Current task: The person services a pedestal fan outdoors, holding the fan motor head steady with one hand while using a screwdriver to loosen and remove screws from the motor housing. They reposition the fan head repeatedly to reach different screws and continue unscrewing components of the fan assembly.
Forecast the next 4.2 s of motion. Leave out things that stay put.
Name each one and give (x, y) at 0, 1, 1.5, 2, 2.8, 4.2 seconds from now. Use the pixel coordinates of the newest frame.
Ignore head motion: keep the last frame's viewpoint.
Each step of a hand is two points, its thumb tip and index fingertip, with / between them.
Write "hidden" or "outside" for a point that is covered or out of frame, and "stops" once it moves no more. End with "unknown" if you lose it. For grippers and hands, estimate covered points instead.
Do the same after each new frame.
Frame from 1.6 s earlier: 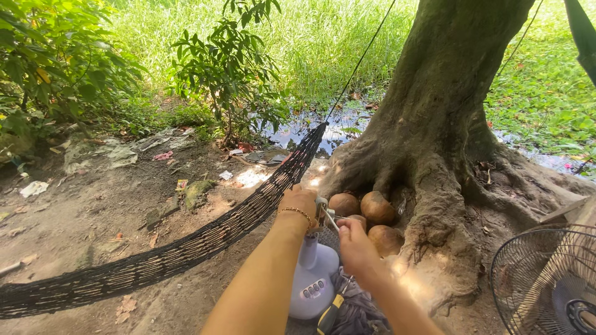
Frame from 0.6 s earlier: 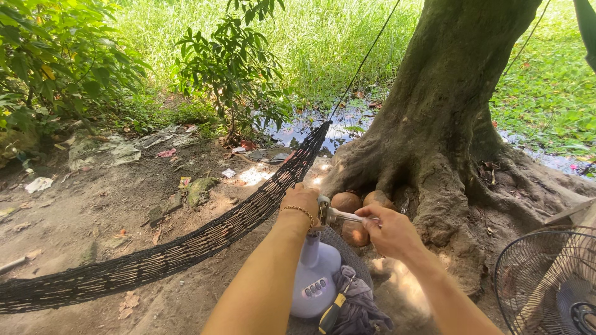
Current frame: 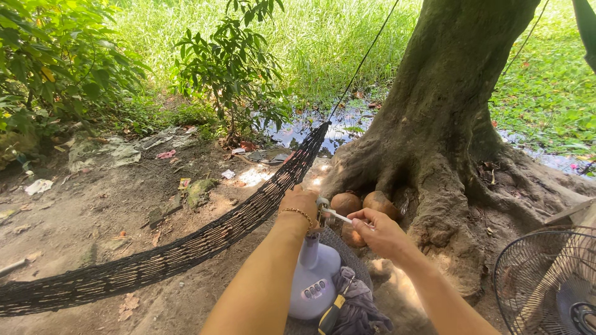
white toothbrush: (346, 220) (333, 209) (330, 214) (337, 212) (337, 211) (334, 207)
lavender fan with bare motor: (309, 246) (311, 242) (312, 239) (308, 237) (308, 240) (304, 233)
left hand: (314, 224)/(314, 201) (313, 220)/(313, 196) (310, 220)/(309, 196) (311, 220)/(311, 193) (314, 216)/(310, 196) (307, 216)/(307, 190)
right hand: (351, 221)/(348, 219) (337, 213)/(335, 207) (339, 225)/(333, 215) (342, 210)/(339, 209) (339, 209)/(332, 212) (336, 209)/(333, 211)

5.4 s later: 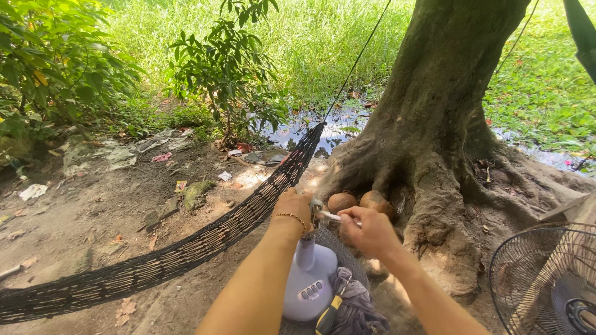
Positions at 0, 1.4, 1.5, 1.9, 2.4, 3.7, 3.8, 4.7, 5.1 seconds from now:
white toothbrush: (339, 219) (322, 217) (323, 218) (321, 219) (317, 220) (328, 226) (328, 225) (316, 223) (311, 230)
lavender fan with bare motor: (305, 247) (299, 240) (300, 239) (294, 241) (290, 247) (296, 251) (295, 251) (293, 250) (289, 252)
left hand: (309, 229)/(308, 202) (300, 224)/(301, 195) (299, 222)/(298, 196) (296, 224)/(296, 197) (293, 231)/(294, 205) (305, 233)/(300, 205) (299, 230)/(300, 204) (297, 232)/(297, 205) (295, 234)/(296, 205)
right hand: (344, 219)/(342, 219) (331, 222)/(328, 214) (326, 219)/(326, 212) (325, 212)/(323, 217) (322, 218)/(322, 216) (331, 227)/(330, 225) (335, 224)/(331, 227) (320, 219)/(322, 218) (315, 227)/(317, 229)

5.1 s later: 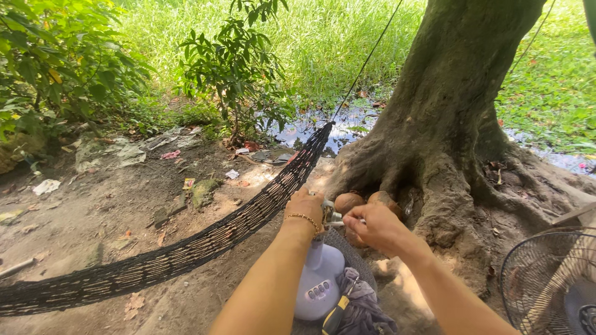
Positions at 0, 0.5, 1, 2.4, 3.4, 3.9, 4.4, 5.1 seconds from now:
white toothbrush: (340, 223) (348, 216) (350, 209) (353, 217) (313, 218) (315, 223) (325, 219) (366, 218)
lavender fan with bare motor: (315, 247) (320, 244) (322, 244) (325, 234) (292, 242) (291, 247) (299, 251) (334, 250)
left hand: (321, 228)/(321, 198) (323, 227)/(324, 199) (325, 227)/(325, 198) (324, 234)/(321, 178) (291, 248)/(300, 192) (289, 250)/(293, 193) (296, 257)/(301, 197) (338, 250)/(330, 189)
right hand: (346, 221)/(346, 223) (352, 213)/(350, 212) (355, 209)/(351, 210) (363, 226)/(363, 220) (321, 220)/(317, 213) (320, 229)/(321, 218) (333, 225)/(331, 215) (375, 220)/(376, 217)

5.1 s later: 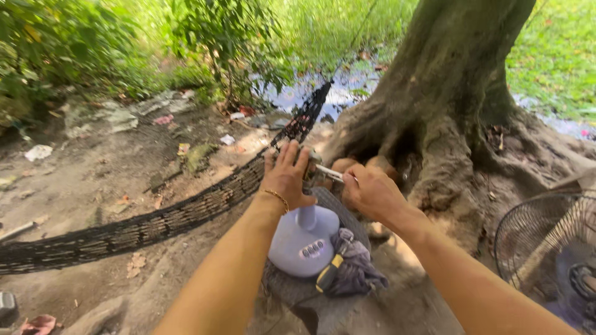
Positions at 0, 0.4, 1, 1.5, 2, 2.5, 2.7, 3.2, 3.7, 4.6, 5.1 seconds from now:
white toothbrush: (335, 175) (333, 175) (336, 173) (330, 180) (337, 174) (330, 187) (333, 182) (353, 196) (330, 205) stops
left hand: (311, 206)/(303, 149) (319, 210)/(305, 149) (322, 207)/(308, 146) (309, 189)/(317, 141) (315, 192)/(325, 141) (316, 193)/(325, 143) (313, 193)/(321, 146) (310, 190)/(320, 143) (309, 190)/(321, 143) (315, 197)/(326, 145) (317, 197)/(326, 147)
right hand: (343, 176)/(345, 174) (342, 173)/(336, 177) (347, 179)/(342, 173) (340, 181)/(339, 184) (340, 186)/(346, 177) (335, 201)/(342, 191) (337, 194)/(346, 188) (367, 209)/(357, 212) (341, 207)/(337, 215) (327, 215)/(327, 207) (331, 214)/(335, 199)

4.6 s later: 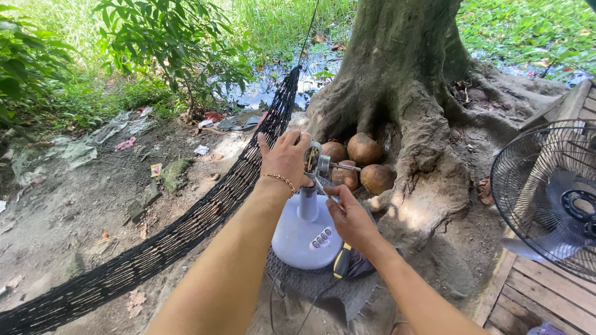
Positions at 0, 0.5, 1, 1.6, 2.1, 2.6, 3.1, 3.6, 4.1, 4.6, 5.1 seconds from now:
white toothbrush: (323, 191) (326, 191) (328, 194) (322, 192) (321, 193) (331, 200) (325, 203) (319, 191) (323, 197) (314, 197) (310, 190)
left hand: (309, 187)/(308, 135) (311, 187)/(309, 136) (311, 187)/(309, 137) (308, 186)/(304, 136) (307, 187)/(303, 137) (297, 188)/(307, 140) (299, 185)/(297, 136) (302, 185)/(299, 138) (301, 182)/(297, 137) stops
right hand: (325, 203)/(323, 195) (328, 200)/(329, 185) (342, 194)/(331, 197) (325, 197)/(325, 189) (333, 202)/(322, 199) (333, 211)/(330, 202) (328, 214)/(325, 208) (322, 194)/(325, 189) (330, 198)/(318, 199) (317, 211)/(317, 193) (310, 203)/(317, 187)

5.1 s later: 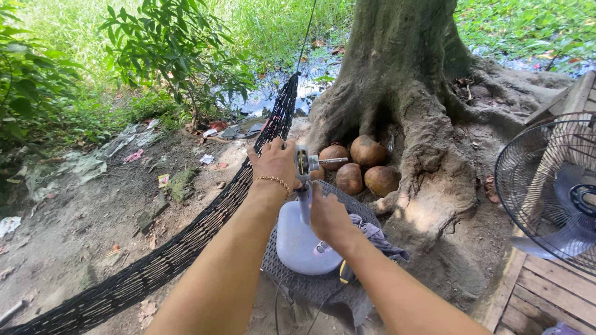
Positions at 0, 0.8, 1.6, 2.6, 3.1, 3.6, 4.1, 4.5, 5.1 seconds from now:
white toothbrush: (310, 191) (303, 190) (332, 202) (316, 192) (317, 194) (320, 202) (326, 194) (322, 202) (322, 198)
left hand: (298, 185)/(290, 141) (295, 179)/(286, 140) (299, 183)/(290, 139) (293, 171)/(292, 141) (291, 162)/(295, 137) (296, 176)/(295, 138) (299, 185)/(293, 142) (302, 179)/(291, 142) (295, 187)/(291, 144)
right hand: (310, 204)/(317, 188) (298, 209)/(307, 190) (333, 217)/(335, 201) (317, 207)/(316, 199) (325, 205)/(317, 201) (331, 210)/(328, 198) (336, 196)/(338, 193) (335, 207)/(331, 209) (333, 205)/(330, 204)

